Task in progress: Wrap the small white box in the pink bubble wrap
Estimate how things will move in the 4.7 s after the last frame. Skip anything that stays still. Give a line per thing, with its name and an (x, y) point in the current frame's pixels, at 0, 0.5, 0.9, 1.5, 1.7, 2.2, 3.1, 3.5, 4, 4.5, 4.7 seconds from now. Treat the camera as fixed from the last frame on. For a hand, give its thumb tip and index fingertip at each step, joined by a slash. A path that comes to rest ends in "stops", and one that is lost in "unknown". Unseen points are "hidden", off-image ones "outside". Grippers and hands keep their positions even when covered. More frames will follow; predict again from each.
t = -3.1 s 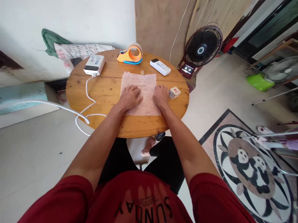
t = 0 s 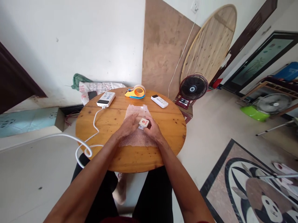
pink bubble wrap sheet: (139, 127) (139, 127) (139, 127) (139, 127) (139, 127) (139, 127) (139, 125) (143, 119) stops
left hand: (136, 125)/(139, 114) (132, 139)/(134, 124) (130, 139)/(134, 125) (130, 139)/(134, 124) (131, 138)/(137, 123) (131, 143)/(134, 141) (134, 141)/(135, 143) (137, 124)/(138, 125) (140, 125)/(139, 122) (141, 123)/(140, 124) (141, 124)/(138, 125)
right hand: (145, 129)/(144, 118) (144, 130)/(142, 121) (145, 131)/(141, 121) (145, 130)/(142, 120) (146, 130)/(142, 120) (145, 129)/(143, 118) (149, 122)/(149, 118) (156, 117)/(152, 114) (147, 123)/(148, 124) stops

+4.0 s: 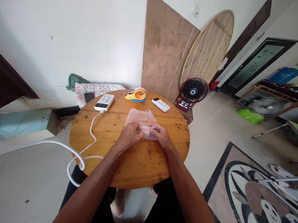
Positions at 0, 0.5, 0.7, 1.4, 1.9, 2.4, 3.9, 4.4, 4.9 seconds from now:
left hand: (142, 132)/(141, 129) (144, 131)/(142, 131) (144, 131)/(140, 132) (143, 131)/(141, 131) (143, 130)/(142, 126) (139, 129)/(138, 126) (139, 130)/(139, 132) (141, 133)/(143, 134) (143, 133)/(144, 135)
right hand: (150, 130)/(151, 131) (150, 130)/(151, 132) (150, 130)/(152, 132) (151, 129)/(153, 131) (154, 130)/(152, 126) (143, 135)/(141, 133) (145, 136)/(141, 127) (149, 136)/(145, 123) (150, 134)/(146, 124)

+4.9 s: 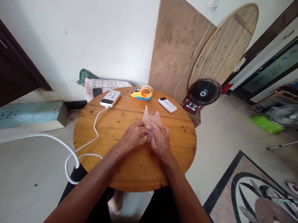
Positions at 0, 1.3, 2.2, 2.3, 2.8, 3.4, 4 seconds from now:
pink bubble wrap sheet: (151, 122) (152, 127) (149, 127) (148, 127) (147, 126) (147, 126) (146, 122)
left hand: (147, 134)/(148, 136) (148, 135)/(150, 137) (146, 134)/(150, 126) (143, 132)/(148, 124) (151, 132)/(146, 127) (150, 134)/(147, 126) (147, 135)/(150, 133)
right hand: (154, 135)/(151, 124) (155, 129)/(155, 125) (152, 138)/(148, 125) (152, 139)/(148, 125) (150, 139)/(150, 123) (152, 136)/(147, 122) (149, 143)/(144, 127)

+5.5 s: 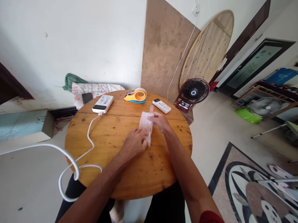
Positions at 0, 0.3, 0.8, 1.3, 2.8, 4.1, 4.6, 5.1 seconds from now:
small white box: hidden hidden hidden hidden (148, 140) (149, 144) (148, 146) (145, 147)
pink bubble wrap sheet: (147, 126) (146, 128) (146, 136) (144, 139) (148, 139) (148, 144) (147, 146) (145, 146)
left hand: (143, 140)/(148, 136) (143, 139)/(147, 135) (144, 138)/(142, 125) (141, 140)/(146, 137) (148, 143)/(151, 134) (149, 148)/(152, 141) (149, 149)/(153, 142) (147, 146)/(151, 141)
right hand: (148, 118)/(151, 119) (149, 123)/(153, 124) (151, 138)/(148, 138) (150, 145)/(145, 143) (150, 141)/(149, 135) (155, 136)/(153, 136) (150, 137)/(148, 139) (151, 146)/(147, 143)

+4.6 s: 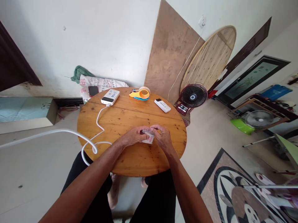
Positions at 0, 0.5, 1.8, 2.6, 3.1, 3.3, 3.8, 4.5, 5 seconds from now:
small white box: (149, 136) (146, 136) (145, 127) stops
pink bubble wrap sheet: (148, 136) (146, 136) (144, 128) stops
left hand: (150, 137)/(154, 133) (149, 135)/(151, 132) (144, 127)/(143, 120) (144, 127)/(144, 120) (143, 125)/(142, 120) (140, 123)/(140, 119) (139, 123)/(138, 119) (145, 126)/(144, 125) (145, 127)/(145, 126)
right hand: (152, 128)/(149, 130) (152, 135)/(148, 133) (149, 130)/(146, 126) (148, 132)/(147, 126) (156, 129)/(153, 123) (160, 127)/(157, 122) (164, 125)/(162, 123) (159, 126)/(158, 124) (155, 122)/(155, 120)

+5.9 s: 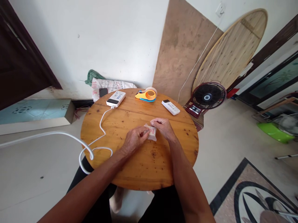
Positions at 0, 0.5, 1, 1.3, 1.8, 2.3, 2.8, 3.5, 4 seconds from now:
left hand: (148, 133)/(150, 131) (148, 133)/(149, 130) (148, 134)/(152, 130) (148, 133)/(152, 131) (148, 133)/(152, 131) (148, 133)/(152, 131) (148, 133)/(152, 131) (149, 133)/(153, 132) (140, 126)/(141, 124)
right hand: (152, 122)/(151, 125) (152, 130)/(147, 130) (154, 134)/(150, 133) (156, 125)/(153, 126) (153, 129)/(148, 122) (155, 127)/(151, 119) (152, 128)/(149, 121) (153, 126)/(151, 119) (167, 118)/(167, 117)

